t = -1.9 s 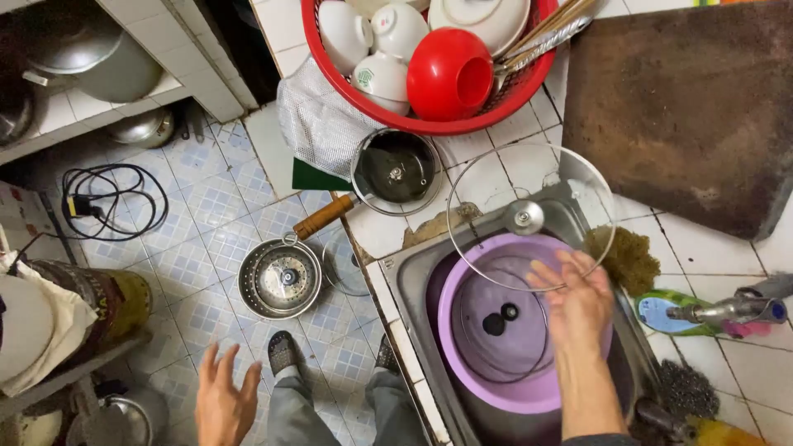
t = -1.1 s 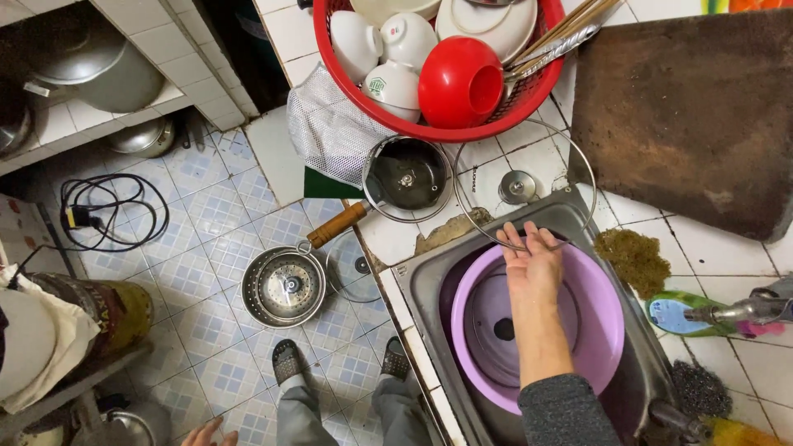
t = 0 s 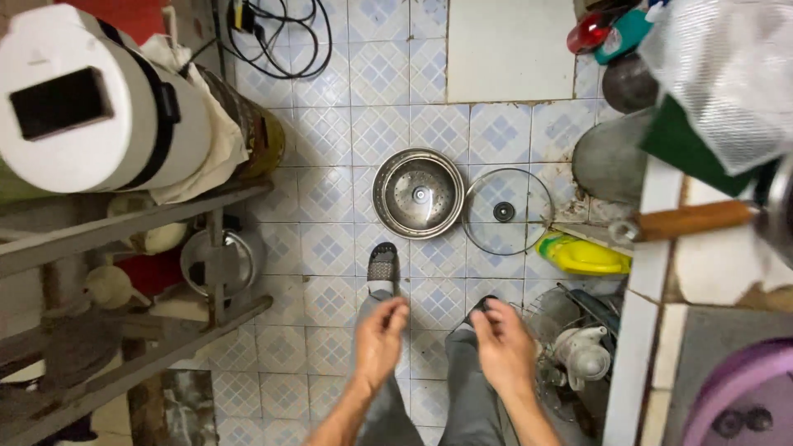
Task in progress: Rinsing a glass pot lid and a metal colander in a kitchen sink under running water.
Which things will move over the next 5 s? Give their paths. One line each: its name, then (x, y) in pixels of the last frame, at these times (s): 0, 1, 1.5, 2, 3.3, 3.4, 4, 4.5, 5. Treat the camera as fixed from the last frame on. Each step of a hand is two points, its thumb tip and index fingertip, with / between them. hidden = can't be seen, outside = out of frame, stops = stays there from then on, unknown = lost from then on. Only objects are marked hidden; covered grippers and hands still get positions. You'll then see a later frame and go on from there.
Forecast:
large glass lid with wide black knob: (420, 195) (420, 195) (420, 195) (420, 195) (393, 203) (397, 204) (394, 232) (574, 353) outside
right hand: (477, 315)/(488, 302) (439, 201)/(452, 192) (432, 199)/(449, 192) (431, 204)/(443, 187) (405, 203)/(413, 211) (420, 202)/(424, 208) (450, 229)/(456, 224) outside/(702, 417) outside

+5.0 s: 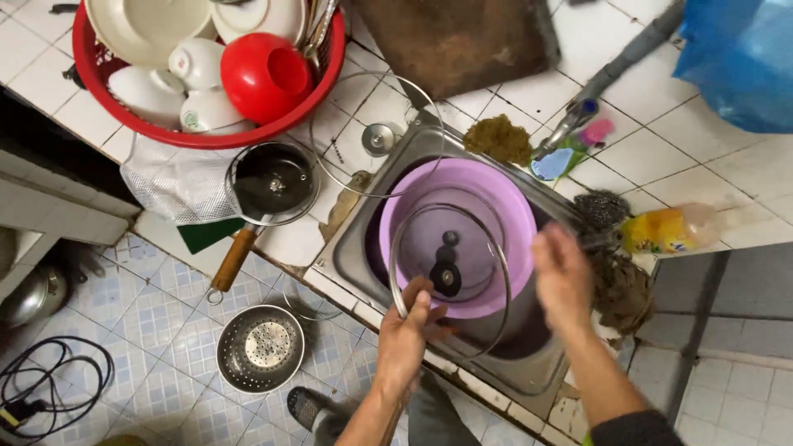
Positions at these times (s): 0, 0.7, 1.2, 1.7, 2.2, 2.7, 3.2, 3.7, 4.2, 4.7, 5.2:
large glass lid with wide black knob: (447, 280) (505, 246) (496, 235) (484, 240) (494, 235) (501, 236) (497, 237) (495, 232) (516, 248) (464, 217) (490, 216)
left hand: (424, 296)/(423, 279) (461, 256)/(464, 246) (453, 242)/(460, 234) (444, 243)/(453, 237) (455, 240)/(462, 233) (461, 242)/(466, 235) (456, 243)/(463, 238) (452, 242)/(464, 236) (463, 254)/(477, 257) (451, 246)/(444, 230) (491, 260)/(484, 222)
right hand: (537, 238)/(550, 226) (577, 127)/(596, 104) (584, 167)/(594, 155) (507, 191)/(520, 189) (503, 189)/(511, 182) (509, 188)/(516, 183) (514, 193)/(520, 201) (564, 170)/(562, 162) (560, 213)/(565, 204) (490, 188)/(501, 194) (489, 218)/(484, 217)

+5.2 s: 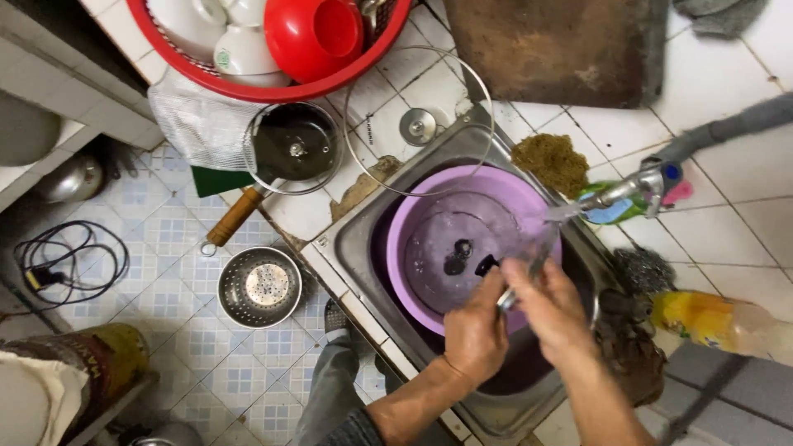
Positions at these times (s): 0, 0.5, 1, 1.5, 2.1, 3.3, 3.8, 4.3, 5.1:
large glass lid with wide black knob: (511, 266) (518, 267) (507, 251) (506, 236) (504, 265) (497, 225) (438, 133) (427, 115) (430, 116)
left hand: (497, 308)/(502, 266) (479, 276)/(436, 262) (449, 235)/(449, 242) (442, 222)/(458, 227) (455, 249)/(464, 256) (472, 346)/(457, 302) (279, 348)/(269, 325) (262, 352)/(260, 341) (267, 350)/(272, 340)
right hand: (509, 265)/(505, 258) (592, 285)/(588, 255) (583, 252)/(571, 242) (561, 228)/(567, 229) (641, 202)/(639, 208) (555, 262)/(569, 226) (460, 179)/(484, 161) (444, 161)/(463, 145) (476, 257)/(513, 247)

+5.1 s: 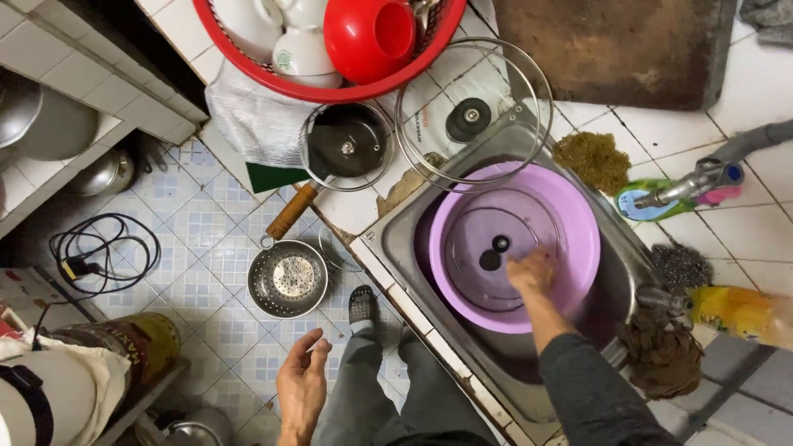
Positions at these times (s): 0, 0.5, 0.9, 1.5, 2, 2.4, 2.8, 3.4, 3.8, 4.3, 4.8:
glass lid with small black knob: (501, 244) (492, 239) (484, 240) (492, 235) (503, 238) (499, 238) (512, 244) (552, 260) (534, 265) (505, 239) (504, 241)
left hand: (323, 342)/(324, 332) (349, 333)/(350, 322) (455, 302)/(434, 279) (497, 269)/(462, 239) (484, 237)/(471, 259) (454, 243)/(481, 252) (480, 242)/(479, 252) (511, 258)/(507, 246) (474, 250)/(491, 256) (458, 244)/(473, 244) (482, 243)/(490, 242)
right hand: (511, 253)/(546, 244) (515, 257)/(551, 258) (516, 260)/(531, 251) (513, 249)/(515, 224) (470, 246)/(484, 219) (474, 236)/(486, 213) (501, 303)/(496, 275) (587, 262)/(602, 259) (531, 229)/(542, 206) (476, 244)/(482, 218) (518, 233)/(528, 244)

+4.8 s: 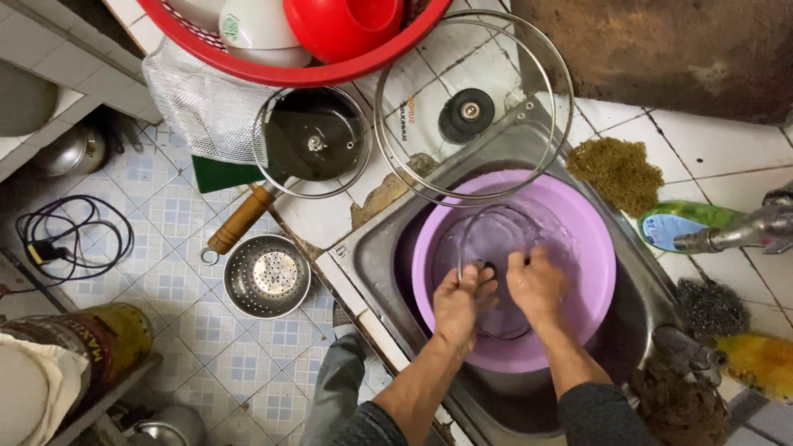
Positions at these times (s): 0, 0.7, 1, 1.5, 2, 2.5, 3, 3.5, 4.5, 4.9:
glass lid with small black knob: (498, 269) (491, 265) (505, 258) (544, 286) (572, 300) (624, 338) (617, 354) (569, 343) (493, 99) (481, 98)
left hand: (473, 266)/(483, 265) (463, 271)/(471, 266) (513, 301)/(506, 290) (539, 355)/(557, 316) (551, 393)/(570, 354) outside/(617, 414) outside/(605, 436) outside/(577, 410) (289, 385)/(264, 347) (288, 382)/(273, 349)
right hand: (518, 251)/(528, 263) (513, 254)/(520, 241) (516, 282)/(522, 259) (574, 292)/(557, 281) (588, 316)/(590, 299) (642, 358)/(617, 316) (658, 332)/(638, 424) (785, 396)/(631, 328) (514, 151)/(525, 123) (510, 149)/(515, 148)

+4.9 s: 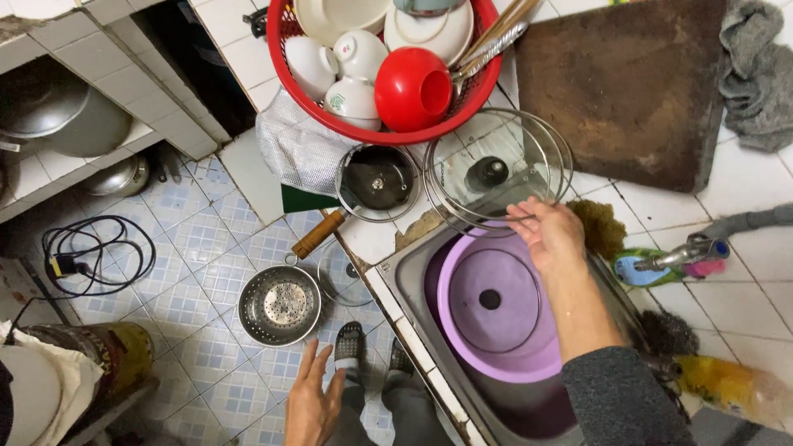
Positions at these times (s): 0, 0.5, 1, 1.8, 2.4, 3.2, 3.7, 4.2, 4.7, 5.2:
small glass lid with dark knob: (489, 299) (489, 299) (497, 298) (509, 298) (521, 318) (506, 291) (507, 295) (500, 298) (526, 308) (554, 229)
left hand: (343, 372)/(330, 346) (340, 380)/(331, 355) (356, 379)/(352, 357) (434, 364)/(429, 350) (475, 303)/(473, 299) (467, 296)/(486, 311) (482, 309)/(482, 316) (492, 333)/(493, 316) (510, 351)/(509, 318) (481, 293)/(475, 279)
right hand: (526, 201)/(530, 201) (510, 315)/(532, 320) (516, 332)/(520, 329) (539, 327)/(544, 324) (564, 325)/(567, 310) (497, 289)/(517, 270) (505, 313)/(517, 298) (529, 300)/(518, 320) (530, 331)/(529, 327) (591, 268)/(590, 257)

